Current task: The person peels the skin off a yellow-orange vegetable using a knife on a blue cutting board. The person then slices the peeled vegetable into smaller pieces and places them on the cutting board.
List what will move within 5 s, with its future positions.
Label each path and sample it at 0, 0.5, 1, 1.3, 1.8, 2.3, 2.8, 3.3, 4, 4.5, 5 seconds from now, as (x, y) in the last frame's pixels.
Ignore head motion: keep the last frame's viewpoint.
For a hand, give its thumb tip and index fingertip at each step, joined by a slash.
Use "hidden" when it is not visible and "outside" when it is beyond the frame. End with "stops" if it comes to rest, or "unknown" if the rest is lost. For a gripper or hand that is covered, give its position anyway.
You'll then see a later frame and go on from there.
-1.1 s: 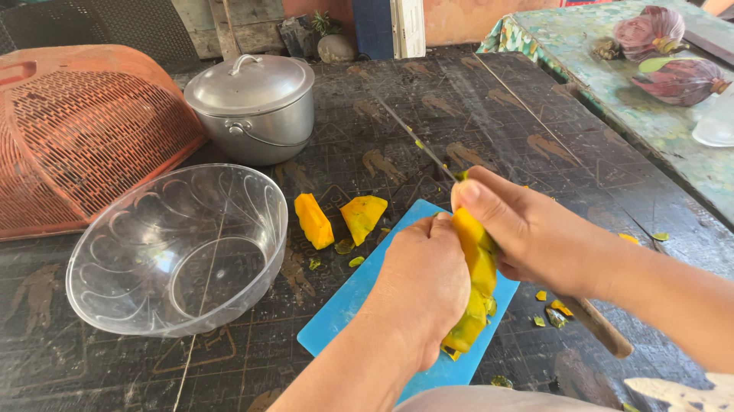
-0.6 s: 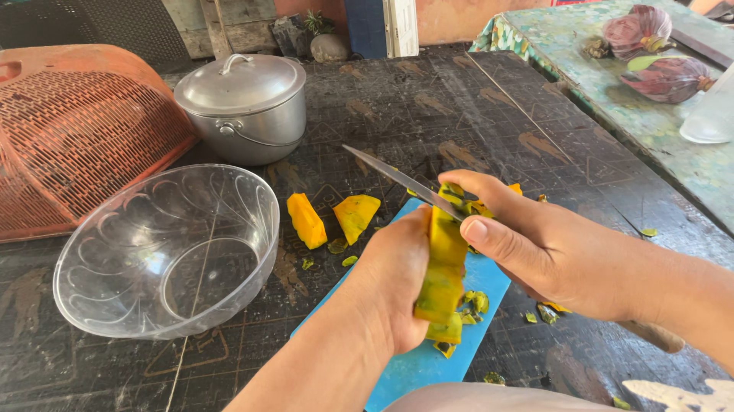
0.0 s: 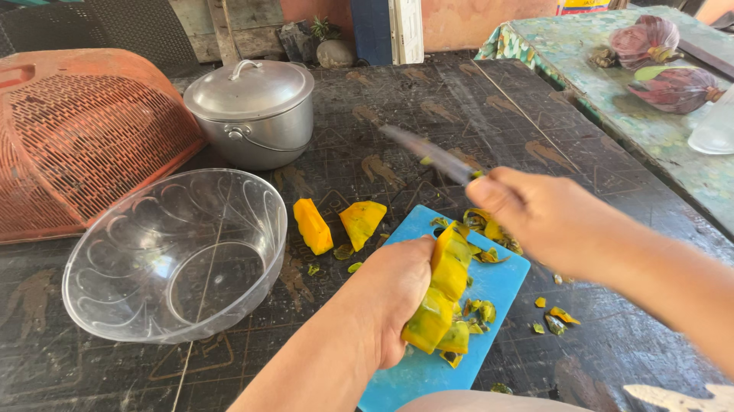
kitchen knife with wooden handle: (487, 185) (488, 249) (509, 244) (487, 266) (533, 249) (550, 288) (505, 290) (456, 294) (433, 304) (506, 304) (537, 305)
long peeled yellow squash slice: (440, 286) (436, 268) (444, 278) (438, 299) (401, 276) (337, 199) (324, 213) stops
squash chunk with dark green skin: (454, 336) (454, 336) (454, 336) (454, 336) (454, 336) (454, 336) (438, 264) (411, 275) (426, 275) (460, 285) (460, 285)
left hand: (442, 240)/(475, 261) (427, 216)/(457, 236) (433, 230)/(465, 252) (438, 251)/(465, 268) (392, 227)/(410, 255) (427, 256)/(379, 185) (417, 295)/(399, 265) (408, 310)/(390, 316) (409, 314)/(393, 313) (364, 349)/(353, 308) (443, 310)/(448, 239)
right hand: (459, 184)/(472, 190) (461, 231)/(448, 220) (487, 200)/(479, 249) (465, 259)/(446, 242) (515, 187)/(480, 214) (530, 254)/(532, 279) (519, 322)/(527, 328) (467, 325)/(482, 304) (451, 346)/(464, 331) (510, 340)/(530, 345) (555, 301)/(554, 333)

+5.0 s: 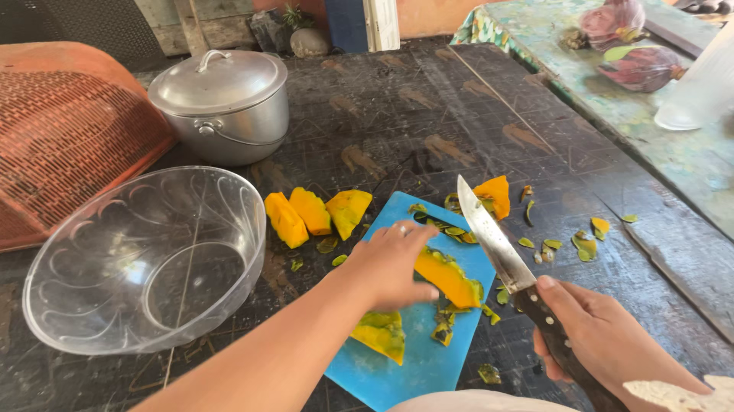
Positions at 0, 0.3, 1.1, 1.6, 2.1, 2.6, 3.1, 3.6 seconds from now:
kitchen knife with wooden handle: (522, 288) (511, 278) (486, 271) (457, 279) (435, 263) (437, 233) (456, 210) (505, 216)
squash chunk with dark green skin: (447, 277) (450, 287) (453, 288) (415, 256) (424, 251) (446, 246) (458, 230) (445, 213)
left hand: (431, 299)/(433, 228) (414, 307)/(409, 268) (459, 330)/(411, 274) (432, 296)/(433, 267) (431, 297)/(442, 273) (455, 282)/(450, 246) (486, 263)/(490, 258) (430, 193)/(457, 207)
right hand: (539, 282)/(539, 314) (489, 294)/(500, 304) (468, 263)/(474, 262) (448, 266)/(445, 240) (426, 269)/(443, 215) (443, 245)/(464, 246) (472, 231)/(481, 211) (485, 198)/(492, 200)

